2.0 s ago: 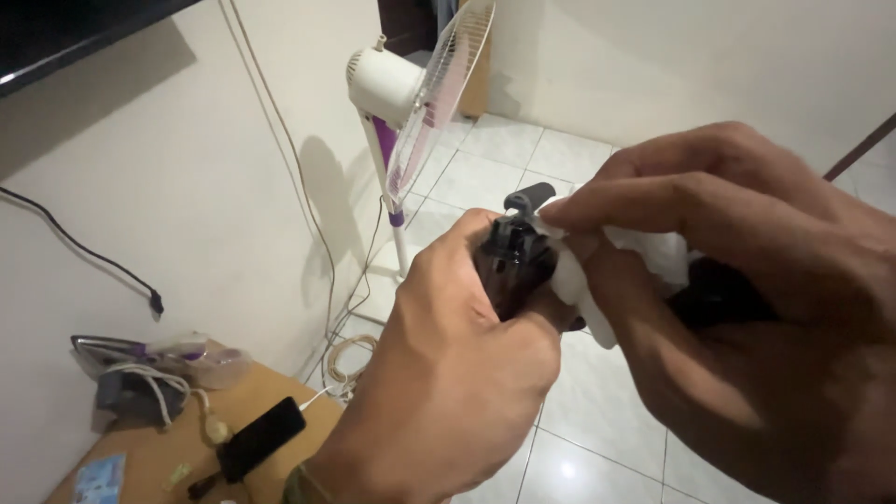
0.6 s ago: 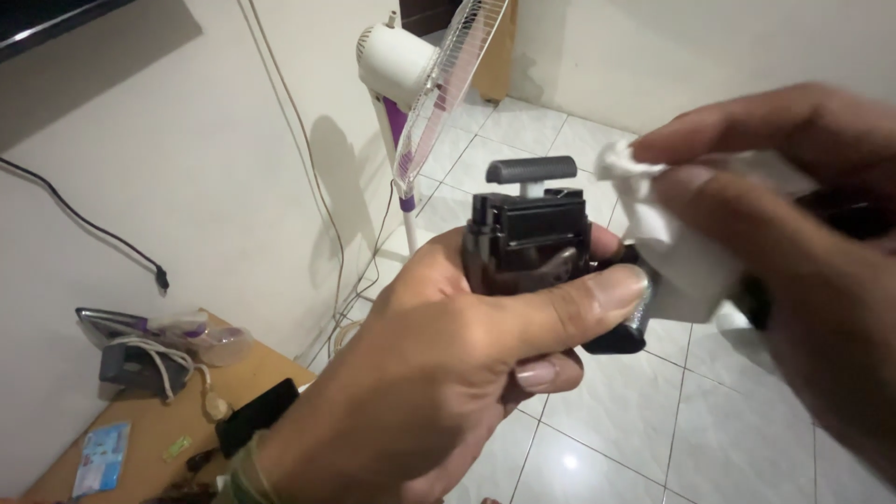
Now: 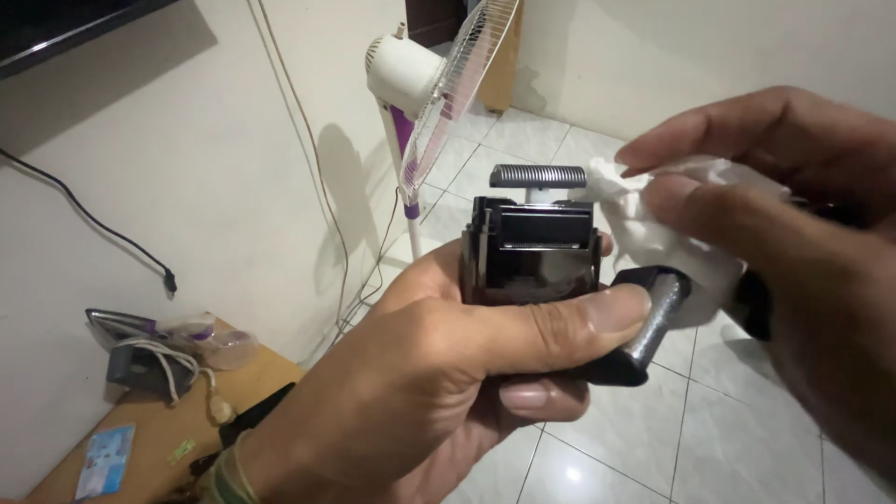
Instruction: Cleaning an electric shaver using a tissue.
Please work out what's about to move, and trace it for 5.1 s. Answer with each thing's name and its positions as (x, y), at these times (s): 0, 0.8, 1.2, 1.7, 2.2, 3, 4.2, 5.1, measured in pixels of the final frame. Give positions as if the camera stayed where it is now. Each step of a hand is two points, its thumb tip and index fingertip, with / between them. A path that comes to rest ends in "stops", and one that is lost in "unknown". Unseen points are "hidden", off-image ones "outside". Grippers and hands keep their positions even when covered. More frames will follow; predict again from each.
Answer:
black electric shaver body: (532, 266) (600, 199) (591, 221) (574, 251) (557, 254) (537, 279) (519, 313) (523, 308)
white tissue: (679, 235) (731, 258) (698, 267) (673, 286) (704, 256) (667, 207) (682, 332) (643, 290)
shaver foil head with silver mesh: (638, 328) (697, 401) (493, 277) (500, 299) hidden hidden hidden hidden
black shaver cap: (756, 301) (809, 266) (766, 275) (734, 303) (805, 298) (817, 248) hidden (747, 346)
left hand: (640, 300)/(611, 287) (692, 387)/(698, 313) (484, 243)/(520, 227) (477, 194)/(530, 247) (531, 162)/(538, 295) (525, 171)/(563, 242) (519, 226)/(543, 275) (526, 189)/(560, 252)
right hand: (656, 199)/(636, 182) (646, 161)/(646, 180) (622, 184)/(629, 206) (607, 214)/(626, 258) (687, 214)/(674, 182) (631, 214)/(666, 143) (629, 253)/(619, 271) (609, 215)/(580, 238)

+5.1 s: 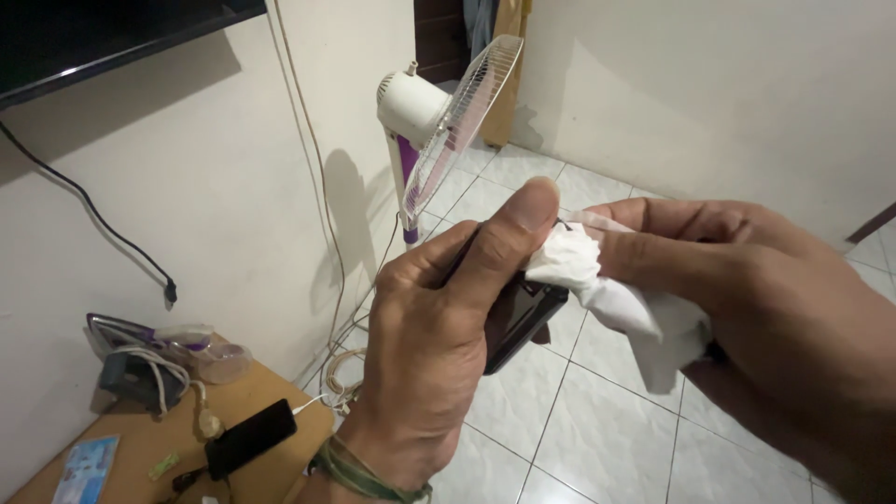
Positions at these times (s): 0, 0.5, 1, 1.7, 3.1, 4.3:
black electric shaver body: (518, 308) (495, 288) (531, 287) (544, 277) (584, 251) (566, 274)
white tissue: (623, 301) (568, 279) (608, 280) (615, 277) (733, 265) (649, 250)
black shaver cap: (711, 350) (613, 303) (677, 316) (682, 310) (769, 322) (689, 279)
left hand: (523, 204)/(550, 263) (515, 226)/(509, 279) (556, 205)/(558, 255) (566, 209)/(571, 262) (545, 153)/(598, 240) (531, 178)/(608, 234)
right hand: (593, 233)/(568, 255) (552, 240)/(539, 250) (591, 225)/(568, 242) (608, 235)/(593, 247) (722, 205)/(677, 210) (613, 231)/(602, 222)

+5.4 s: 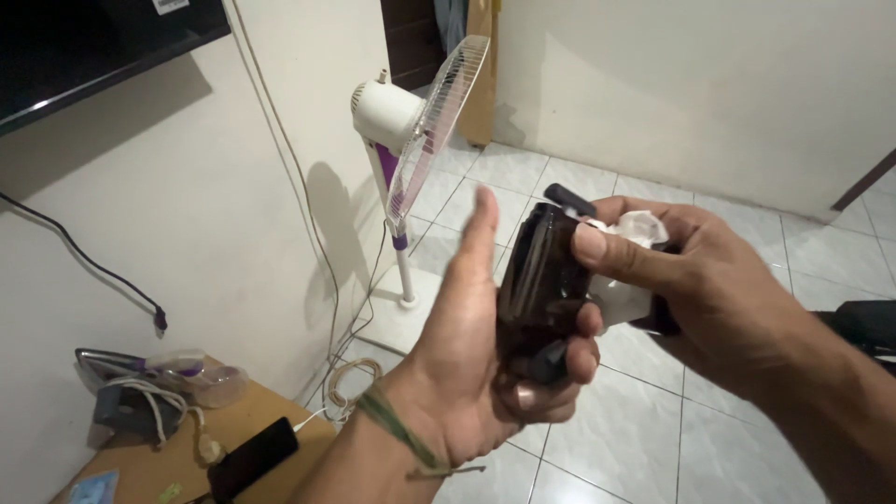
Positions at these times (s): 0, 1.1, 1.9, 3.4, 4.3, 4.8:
black electric shaver body: (543, 277) (519, 285) (477, 291) (503, 321) (420, 362) (352, 371)
white tissue: (626, 266) (579, 227) (524, 250) (595, 303) (536, 351) (515, 357)
shaver foil head with silver mesh: (543, 364) (516, 347) (476, 337) (481, 388) (404, 452) (350, 476)
black shaver cap: (661, 308) (605, 252) hidden hidden (552, 405) (538, 408)
left hand: (468, 198)/(576, 321) (498, 205)/(535, 286) (461, 241)/(499, 290) (481, 259)/(537, 316) (371, 297)/(478, 359) (266, 307)/(418, 347)
right hand: (588, 239)/(572, 241) (536, 230)/(534, 220) (491, 252)/(502, 256) (551, 289)/(567, 282) (476, 325)/(501, 317) (433, 315)/(466, 314)

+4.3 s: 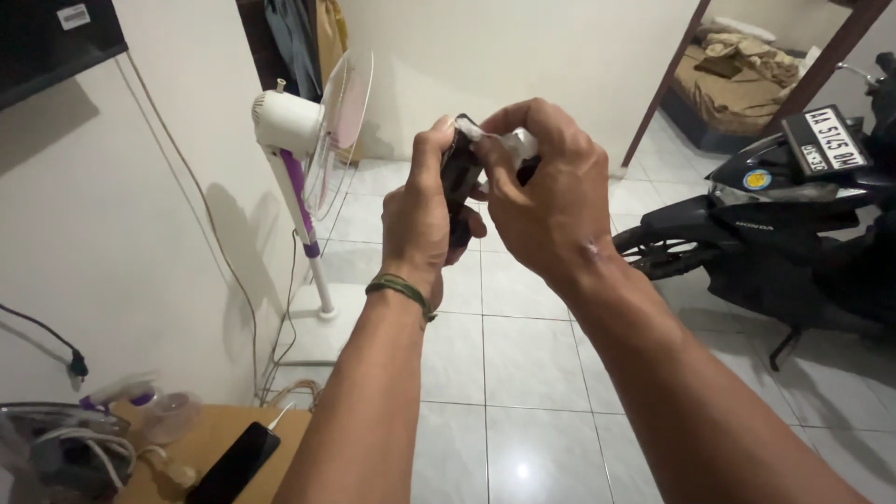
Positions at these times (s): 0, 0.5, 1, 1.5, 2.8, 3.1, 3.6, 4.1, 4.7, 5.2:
black electric shaver body: (459, 171) (436, 168) (450, 183) (461, 183) (454, 165) (450, 163) (454, 162) (449, 163) (455, 169) (473, 184)
white tissue: (515, 144) (510, 141) (514, 154) (517, 150) (540, 103) (534, 99) (517, 94) (512, 121) (517, 105) (533, 106)
black shaver cap: (528, 169) (525, 162) (525, 177) (529, 174) (569, 125) (557, 121) (556, 117) (539, 141) (555, 124) hidden
left hand: (443, 120)/(482, 175) (407, 117)/(458, 160) (425, 131)/(470, 180) (441, 134)/(480, 189) (429, 114)/(469, 161) (424, 109)/(463, 158) (429, 111)/(468, 158) (422, 112)/(467, 153) (427, 119)/(470, 165) (455, 128)/(496, 181)
right hand: (485, 139)/(494, 137) (468, 132)/(480, 133) (477, 146)/(489, 147) (478, 143)/(487, 141) (511, 88)/(512, 79) (498, 94)/(497, 86) (519, 90)/(493, 74) (502, 116)/(483, 104) (524, 100)/(497, 89) (535, 110)/(500, 108)

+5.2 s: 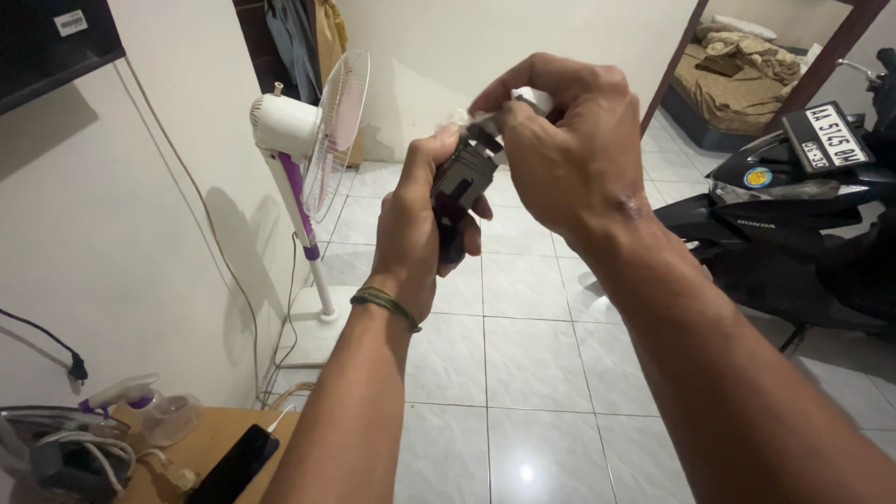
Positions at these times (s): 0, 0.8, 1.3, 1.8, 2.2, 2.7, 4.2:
black electric shaver body: (462, 182) (434, 167) (418, 157) (418, 151) (409, 151) (408, 156) (361, 125)
white tissue: (521, 104) (522, 98) (528, 126) (509, 146) (521, 80) (475, 64) (428, 173)
shaver foil head with silver mesh: (451, 245) (439, 230) (422, 219) (422, 216) (411, 216) (411, 220) (377, 164)
black shaver cap: hidden hidden (574, 169) (557, 156) (565, 138) hidden hidden
left hand: (442, 126)/(485, 180) (405, 115)/(447, 156) (370, 102)/(438, 149) (353, 66)/(453, 119) (354, 73)/(429, 131) (352, 93)/(421, 134) (298, 104)/(395, 131)
right hand: (522, 107)/(488, 106) (514, 108)/(487, 102) (541, 103)/(518, 93) (513, 100)/(455, 86) (520, 51)/(504, 29) (443, 65)/(442, 63) (379, 186)/(388, 164)

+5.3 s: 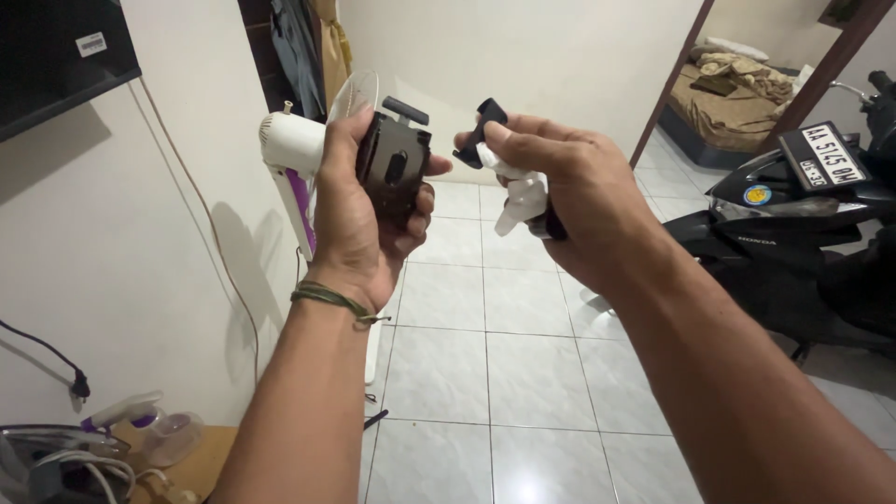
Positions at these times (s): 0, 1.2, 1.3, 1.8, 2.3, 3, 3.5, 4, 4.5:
black electric shaver body: (393, 162) (417, 202) (416, 201) (415, 227) (410, 207) (413, 199) (426, 202) (444, 208) (428, 218)
white tissue: (519, 193) (511, 181) (511, 186) (510, 189) (503, 202) (494, 207) (479, 185) (494, 170) (459, 178)
shaver foil head with silver mesh: (480, 133) (442, 167) (441, 165) (437, 181) (424, 170) (423, 157) (427, 163) (445, 183) (428, 196)
black shaver cap: (550, 221) hidden hidden hidden hidden hidden hidden (505, 223) (474, 238)
left hand: (355, 103)/(421, 154) (409, 136)/(449, 189) (407, 134)/(444, 190) (414, 136)/(460, 200) (398, 130)/(432, 193) (389, 130)/(439, 186) (398, 147)/(448, 174) (476, 201)/(487, 211) (456, 209)/(466, 220)
right hand: (493, 132)/(472, 139) (460, 183)/(462, 165) (460, 189)/(458, 165) (462, 204)/(454, 184) (455, 195)/(455, 163) (461, 190)/(464, 172) (467, 180)/(463, 171) (504, 154)/(496, 145) (467, 174)/(468, 162)

